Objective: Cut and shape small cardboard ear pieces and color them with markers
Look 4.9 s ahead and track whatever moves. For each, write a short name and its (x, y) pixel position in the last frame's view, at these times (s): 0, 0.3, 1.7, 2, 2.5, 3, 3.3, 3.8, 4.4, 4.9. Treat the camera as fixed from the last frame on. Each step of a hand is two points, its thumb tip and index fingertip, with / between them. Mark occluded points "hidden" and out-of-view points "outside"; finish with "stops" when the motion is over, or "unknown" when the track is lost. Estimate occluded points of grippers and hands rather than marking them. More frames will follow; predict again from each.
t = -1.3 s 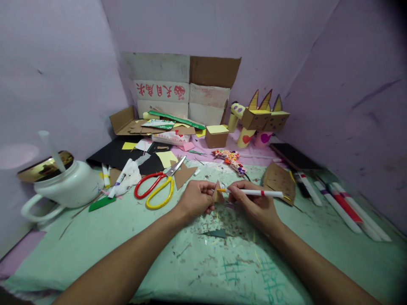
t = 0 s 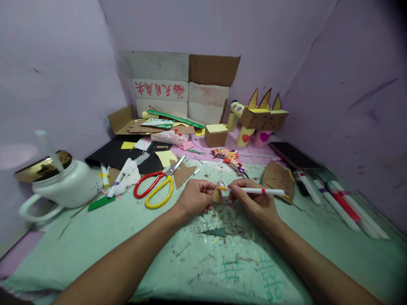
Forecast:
white marker with red band and yellow tip: (252, 191) (252, 191) (260, 188) (254, 190) (253, 191) (253, 191) (254, 190) (252, 190) (249, 191) (249, 192)
right hand: (231, 187)/(229, 192) (230, 187)/(230, 195) (239, 182)/(236, 189) (233, 185)/(231, 190) (232, 187)/(231, 195) (232, 189)/(233, 199) (232, 185)/(230, 191) (230, 186)/(228, 193) stops

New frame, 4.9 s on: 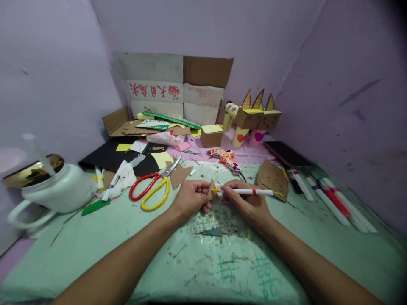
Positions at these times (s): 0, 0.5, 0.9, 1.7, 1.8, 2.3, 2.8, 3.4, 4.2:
left hand: (209, 201)/(220, 192) (212, 190)/(211, 193) (209, 191)/(210, 192) (209, 191)/(211, 194) stops
right hand: (224, 188)/(222, 195) (221, 192)/(221, 200) (219, 196)/(219, 203) (222, 192)/(222, 200) (221, 193)/(221, 201) (223, 189)/(222, 196) (224, 190)/(224, 198) stops

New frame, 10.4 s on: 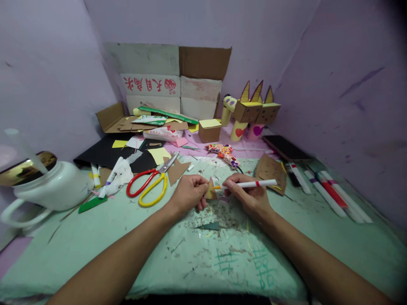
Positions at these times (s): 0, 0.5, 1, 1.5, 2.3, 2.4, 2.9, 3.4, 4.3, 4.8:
white marker with red band and yellow tip: (247, 185) (245, 185) (244, 186) (242, 187) (245, 186) (243, 186) (246, 181) (241, 188) (239, 189) (244, 183)
right hand: (225, 183)/(224, 191) (224, 184)/(224, 192) (224, 185)/(224, 193) (223, 186)/(224, 194) (224, 186)/(225, 195) (224, 185)/(224, 194) (226, 179)/(224, 185) (221, 188)/(222, 195) (218, 189)/(219, 197) (223, 181)/(222, 188)

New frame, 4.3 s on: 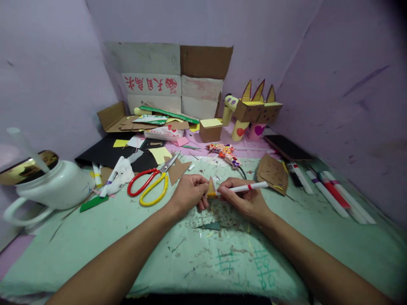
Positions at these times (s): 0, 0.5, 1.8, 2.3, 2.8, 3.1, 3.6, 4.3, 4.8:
right hand: (219, 189)/(220, 196) (224, 181)/(223, 188) (222, 186)/(223, 194) (220, 188)/(221, 196) (219, 189)/(219, 196) (219, 189)/(220, 196) (221, 187)/(222, 194) (221, 188)/(223, 196) (224, 186)/(225, 195)

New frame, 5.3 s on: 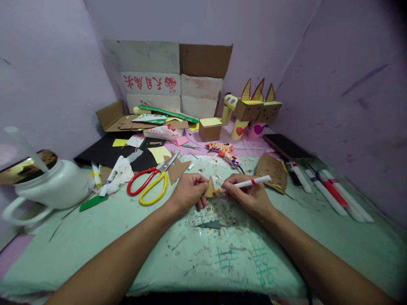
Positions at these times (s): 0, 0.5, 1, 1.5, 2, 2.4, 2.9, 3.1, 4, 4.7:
white marker with red band and yellow tip: (244, 184) (244, 182) (247, 181) (244, 182) (241, 187) (253, 178) (294, 156) (276, 161) (250, 173) (262, 172)
cardboard triangle colored yellow: (211, 190) (210, 190) (211, 190) (211, 190) (211, 189) (210, 189) (211, 188) (212, 188) (214, 195) (217, 197)
plain brown cardboard triangle: hidden hidden hidden hidden hidden hidden (243, 188) (243, 188) (243, 188) (235, 190)
left hand: (209, 185)/(210, 190) (209, 185)/(211, 190) (208, 185)/(211, 190) (208, 186)/(212, 191) (209, 185)/(211, 190) (208, 185)/(210, 190) (212, 183)/(208, 186) (214, 184)/(209, 188) (215, 190)/(215, 191) (217, 189)/(215, 191)
right hand: (223, 184)/(224, 192) (225, 180)/(223, 185) (225, 179)/(224, 185) (223, 180)/(222, 186) (220, 187)/(221, 194) (232, 173)/(229, 176) (275, 152)/(274, 143) (264, 169)/(257, 154) (245, 179)/(238, 170) (242, 175)/(244, 167)

